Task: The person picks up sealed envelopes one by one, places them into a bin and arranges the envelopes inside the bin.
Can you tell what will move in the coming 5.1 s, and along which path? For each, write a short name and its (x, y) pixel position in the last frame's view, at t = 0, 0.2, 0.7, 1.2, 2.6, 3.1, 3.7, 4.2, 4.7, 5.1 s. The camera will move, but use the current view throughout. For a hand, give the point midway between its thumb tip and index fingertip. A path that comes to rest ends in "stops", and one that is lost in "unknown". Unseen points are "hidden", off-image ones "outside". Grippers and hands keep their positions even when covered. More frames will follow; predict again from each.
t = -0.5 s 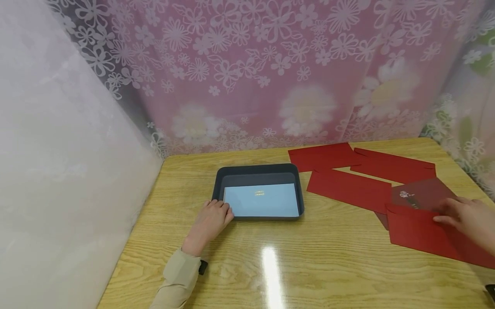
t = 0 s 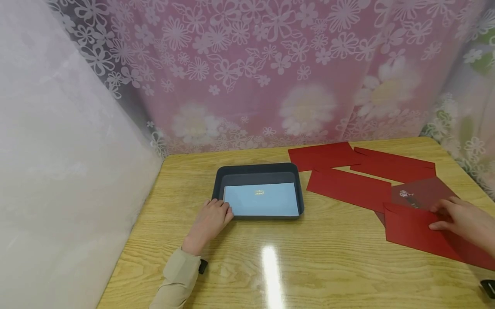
red envelope: (439, 234) (437, 235) (427, 234) (411, 223) (373, 197) (334, 182) (279, 168) (267, 182) (260, 197) (260, 200)
right hand: (440, 220) (438, 222) (425, 217) (410, 208) (368, 177) (332, 163) (296, 152) (278, 168) (275, 185) (282, 187)

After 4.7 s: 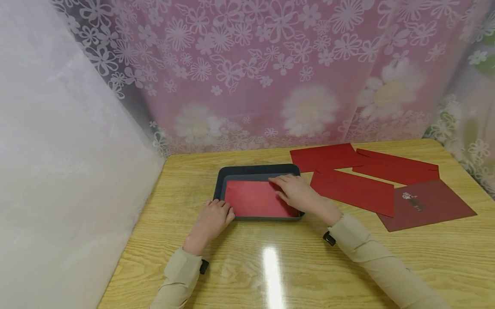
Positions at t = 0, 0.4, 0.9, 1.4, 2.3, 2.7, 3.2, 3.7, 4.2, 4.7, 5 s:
red envelope: (353, 191) (353, 191) (353, 191) (353, 191) (352, 196) (349, 189) (347, 183) (346, 172) (333, 167) (278, 165) (266, 174)
right hand: (277, 186) (283, 188) (324, 170) (353, 171) (357, 186) (355, 172) (352, 166) (349, 159) (338, 149) (300, 153) (285, 162)

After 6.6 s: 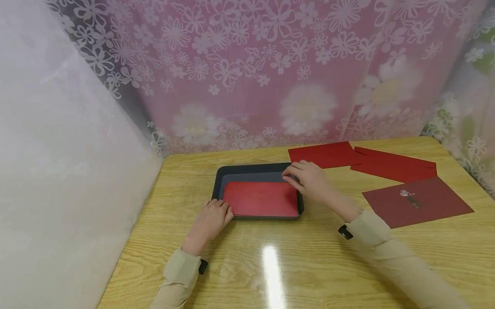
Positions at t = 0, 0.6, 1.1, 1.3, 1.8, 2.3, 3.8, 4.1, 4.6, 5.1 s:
maroon envelope with flower print: (418, 203) (418, 203) (418, 203) (418, 203) (417, 202) (416, 207) (392, 195) (386, 188) (362, 180) (311, 173)
right hand: (289, 179) (340, 161) (385, 166) (396, 171) (406, 186) (411, 197) (383, 175) (375, 167) (355, 157) (318, 154)

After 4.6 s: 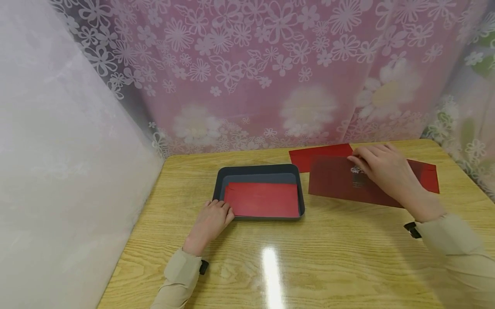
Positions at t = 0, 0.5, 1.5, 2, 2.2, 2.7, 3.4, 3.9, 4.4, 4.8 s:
maroon envelope with flower print: (364, 182) (312, 174) (269, 184) (263, 194) stops
red envelope: (317, 153) (317, 153) (317, 153) (317, 153) (317, 153) (317, 153) (317, 153) (326, 161) (330, 164) (335, 171)
red envelope: (427, 176) (427, 176) (427, 176) (427, 176) (427, 176) (427, 176) (427, 176) (398, 176) (405, 182) (414, 190)
right hand: (356, 159) (319, 155) (279, 171) (283, 181) (283, 183) (306, 173) (341, 167) (352, 175) (357, 179) (363, 188)

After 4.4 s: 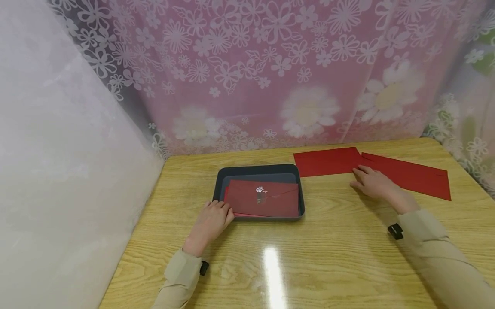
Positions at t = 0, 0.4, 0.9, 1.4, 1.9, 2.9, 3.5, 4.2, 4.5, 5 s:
red envelope: (330, 161) (335, 168) (344, 163) (344, 172) (345, 182) (345, 186) (350, 193) (347, 177) (351, 170) (351, 156)
red envelope: (404, 176) (413, 183) (419, 178) (426, 187) (431, 195) (445, 204) stops
right hand: (356, 176) (363, 185) (367, 187) (370, 197) (373, 205) (341, 182) (347, 187) (341, 163) (344, 156) (346, 140)

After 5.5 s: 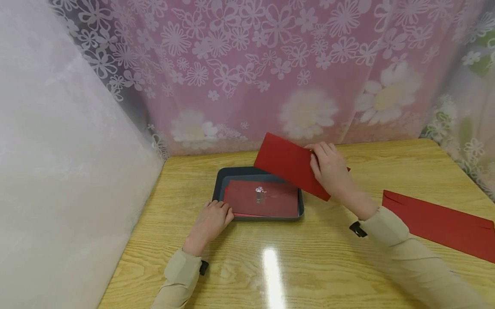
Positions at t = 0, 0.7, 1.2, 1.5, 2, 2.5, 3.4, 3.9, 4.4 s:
red envelope: (300, 167) (268, 185) (261, 197) stops
red envelope: (439, 225) (439, 225) (439, 225) (439, 225) (439, 225) (439, 225) (437, 225) (430, 225) (423, 226)
right hand: (313, 151) (282, 171) (282, 184) (288, 184) (310, 175) (350, 175) (429, 202) unknown

